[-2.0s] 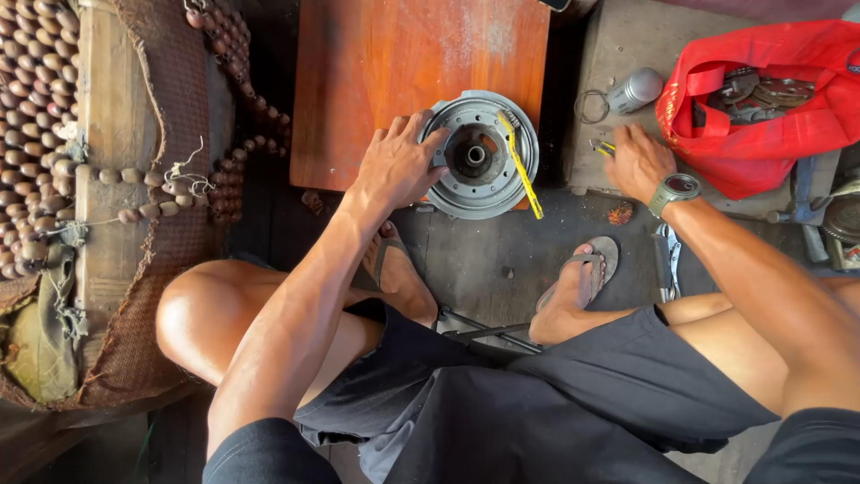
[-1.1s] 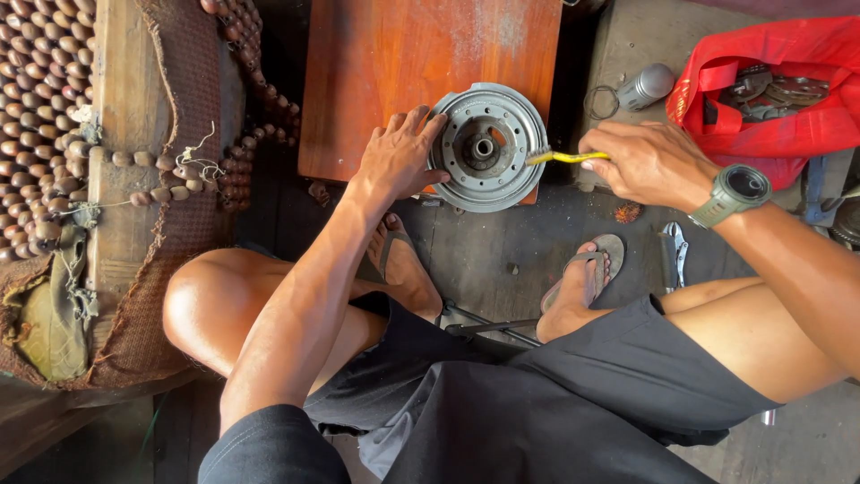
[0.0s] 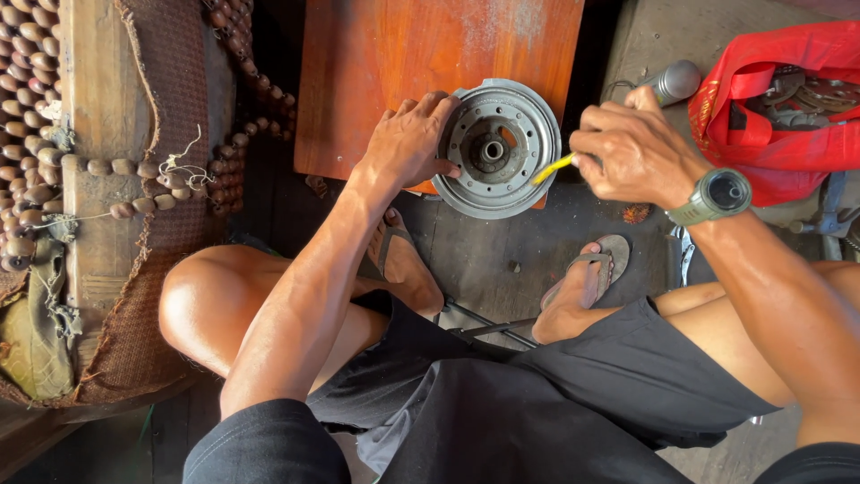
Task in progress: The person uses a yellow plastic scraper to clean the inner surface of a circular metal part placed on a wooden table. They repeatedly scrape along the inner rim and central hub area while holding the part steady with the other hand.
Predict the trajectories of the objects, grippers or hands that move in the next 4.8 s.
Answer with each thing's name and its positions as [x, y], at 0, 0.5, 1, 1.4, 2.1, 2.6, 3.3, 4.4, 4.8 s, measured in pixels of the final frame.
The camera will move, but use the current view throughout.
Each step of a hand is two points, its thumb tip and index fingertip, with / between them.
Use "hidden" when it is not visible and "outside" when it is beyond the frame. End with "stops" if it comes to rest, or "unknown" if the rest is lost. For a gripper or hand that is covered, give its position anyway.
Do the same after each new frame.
yellow-handled wire brush: [578, 156] [566, 154] [557, 165] [564, 163] [563, 166] [563, 171] [530, 192] [559, 173] [538, 187]
left hand: [458, 178]/[454, 103] [458, 177]/[455, 102] [460, 175]/[458, 105] [457, 179]/[455, 114] [457, 178]/[452, 114] [457, 180]/[452, 117] [465, 186]/[444, 135] [458, 186]/[445, 114] [458, 184]/[443, 133]
right hand: [583, 154]/[598, 163] [571, 147]/[586, 154] [560, 166]/[568, 165] [567, 164]/[568, 168] [573, 164]/[570, 168] [570, 174]/[577, 178] [528, 198]/[537, 205] [566, 176]/[566, 175] [548, 189]/[548, 192]

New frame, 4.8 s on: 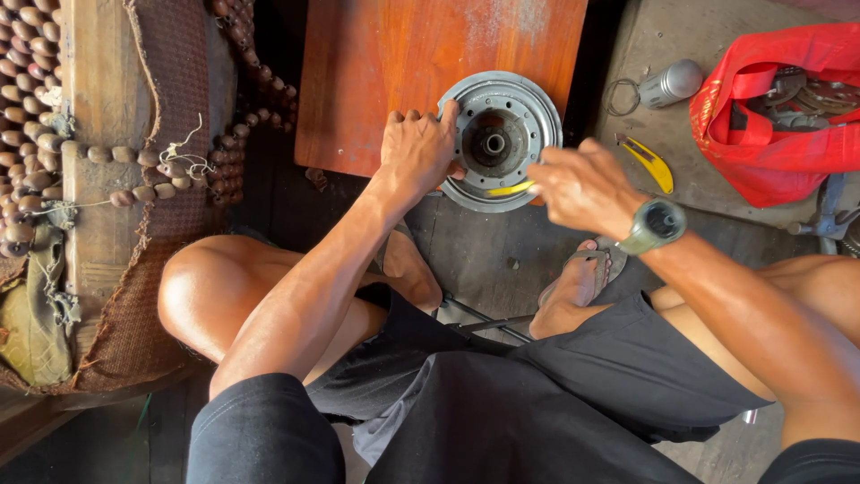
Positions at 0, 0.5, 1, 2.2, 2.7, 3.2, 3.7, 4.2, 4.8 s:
yellow-handled wire brush: [540, 183] [553, 172] [553, 172] [547, 175] [544, 175] [535, 185] [540, 181] [548, 171] [563, 164]
left hand: [460, 179]/[446, 127] [467, 185]/[440, 129] [468, 184]/[467, 84] [484, 182]/[444, 115] [467, 152]/[467, 76] [468, 153]/[460, 89] [473, 161]/[443, 116] [477, 167]/[442, 83] [480, 165]/[440, 84]
right hand: [550, 185]/[550, 188] [565, 176]/[557, 174] [571, 170]/[562, 173] [558, 173]/[555, 177] [562, 172]/[559, 179] [553, 181]/[548, 184] [559, 175]/[552, 181] [562, 171]/[560, 178] [569, 165]/[582, 164]

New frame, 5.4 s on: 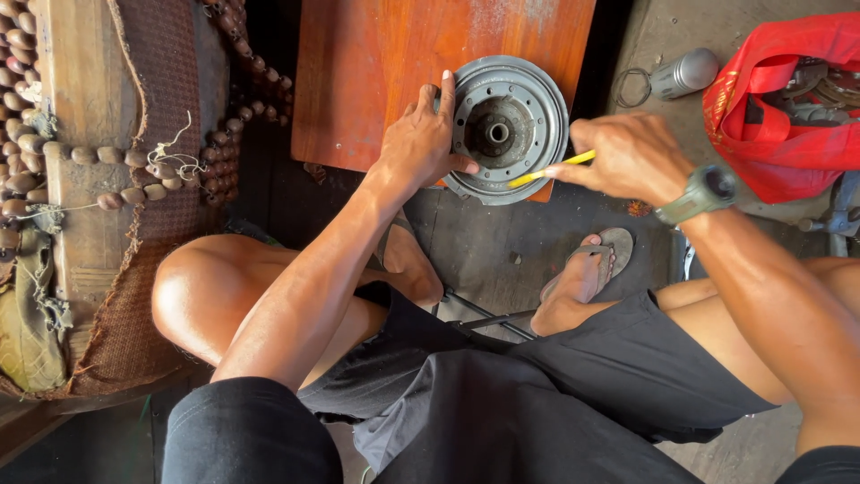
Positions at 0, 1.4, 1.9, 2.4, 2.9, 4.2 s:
yellow-handled wire brush: [559, 167] [558, 172] [541, 182] [563, 166] [555, 173] [568, 161]
left hand: [479, 169]/[445, 72] [487, 172]/[437, 81] [490, 172]/[436, 87] [484, 166]/[450, 63] [483, 169]/[456, 75] [497, 171]/[444, 90]
right hand: [549, 174]/[596, 154] [543, 177]/[585, 165] [528, 182]/[576, 181] [549, 172]/[591, 160] [536, 177]/[581, 170] [552, 171]/[595, 160]

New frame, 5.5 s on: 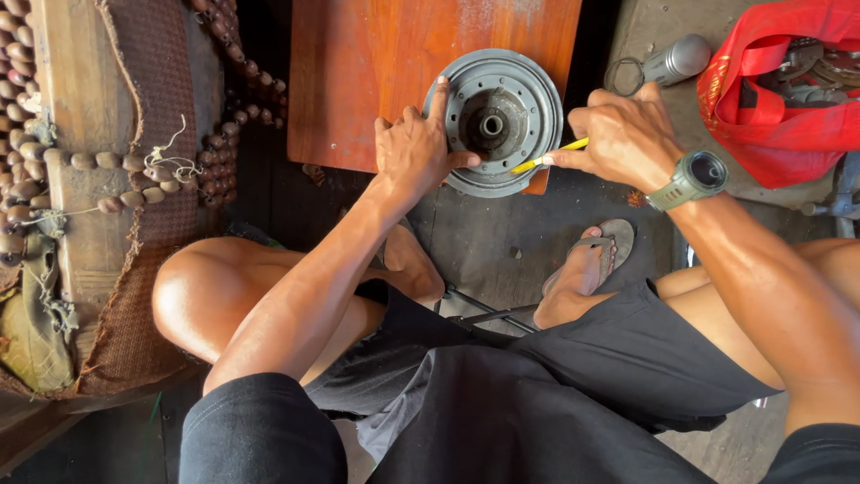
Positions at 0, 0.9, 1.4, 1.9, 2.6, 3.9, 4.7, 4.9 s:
yellow-handled wire brush: [563, 151] [563, 151] [565, 148] [564, 152] [584, 169] [577, 172] [576, 196] [580, 185]
left hand: [484, 160]/[440, 79] [485, 168]/[435, 97] [491, 166]/[433, 100] [491, 165]/[433, 108] [491, 166]/[437, 105] [487, 173]/[479, 86] [499, 186]/[464, 140] [496, 186]/[463, 141]
right hand: [544, 163]/[589, 151] [542, 168]/[576, 145] [544, 164]/[584, 146] [546, 162]/[585, 151] [569, 180]/[599, 169] [562, 183]/[593, 173] [574, 202]/[564, 179] [572, 192]/[569, 173]

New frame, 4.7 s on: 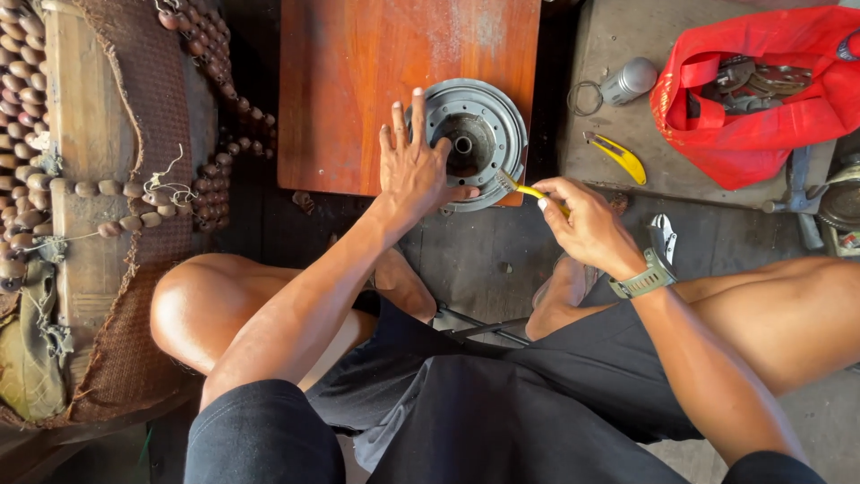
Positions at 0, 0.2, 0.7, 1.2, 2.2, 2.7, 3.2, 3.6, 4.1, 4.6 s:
yellow-handled wire brush: [548, 199] [552, 189] [549, 189] [551, 195] [566, 165] [557, 159] [552, 166] [548, 177] [553, 170] [548, 184]
left hand: [477, 196]/[442, 156] [474, 195]/[441, 157] [468, 194]/[429, 163] [464, 196]/[427, 159] [464, 195]/[425, 161] [465, 194]/[426, 158] [465, 195]/[427, 157] [465, 193]/[428, 155] [466, 193]/[428, 154] [458, 198]/[433, 135]
right hand: [547, 205]/[536, 185] [545, 196]/[541, 179] [531, 186]/[538, 182] [531, 194]/[539, 189] [546, 172]/[548, 184] [543, 177]/[534, 187] [531, 184]/[525, 195] [520, 192]/[520, 202] [528, 189]/[528, 199] [522, 197]/[521, 202]

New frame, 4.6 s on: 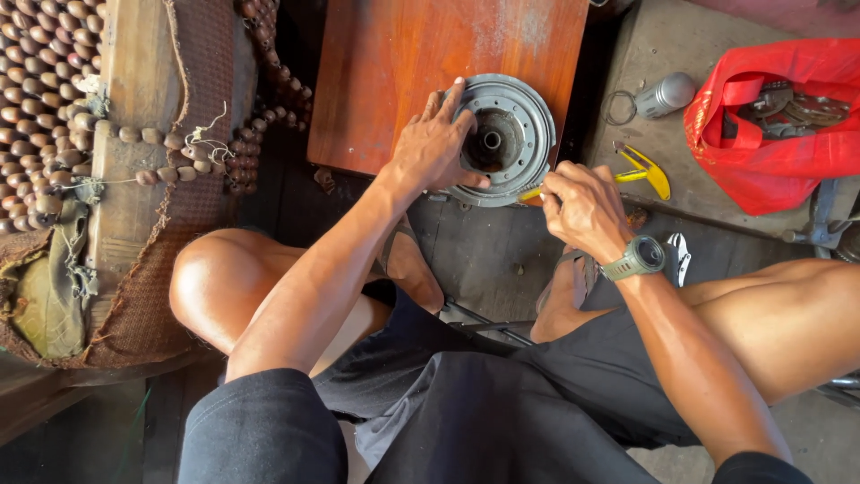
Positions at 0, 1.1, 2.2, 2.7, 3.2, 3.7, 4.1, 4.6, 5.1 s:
yellow-handled wire brush: [580, 184] [568, 187] [570, 185] [567, 188] [575, 183] [562, 190] [564, 195] [560, 200] [576, 195]
right hand: [552, 195]/[550, 200] [539, 197]/[542, 206] [538, 198]/[543, 203] [536, 200]/[538, 204] [541, 197]/[540, 199] [532, 198]/[534, 207] [529, 202]/[530, 207] [524, 204]/[528, 212] [539, 197]/[541, 199]

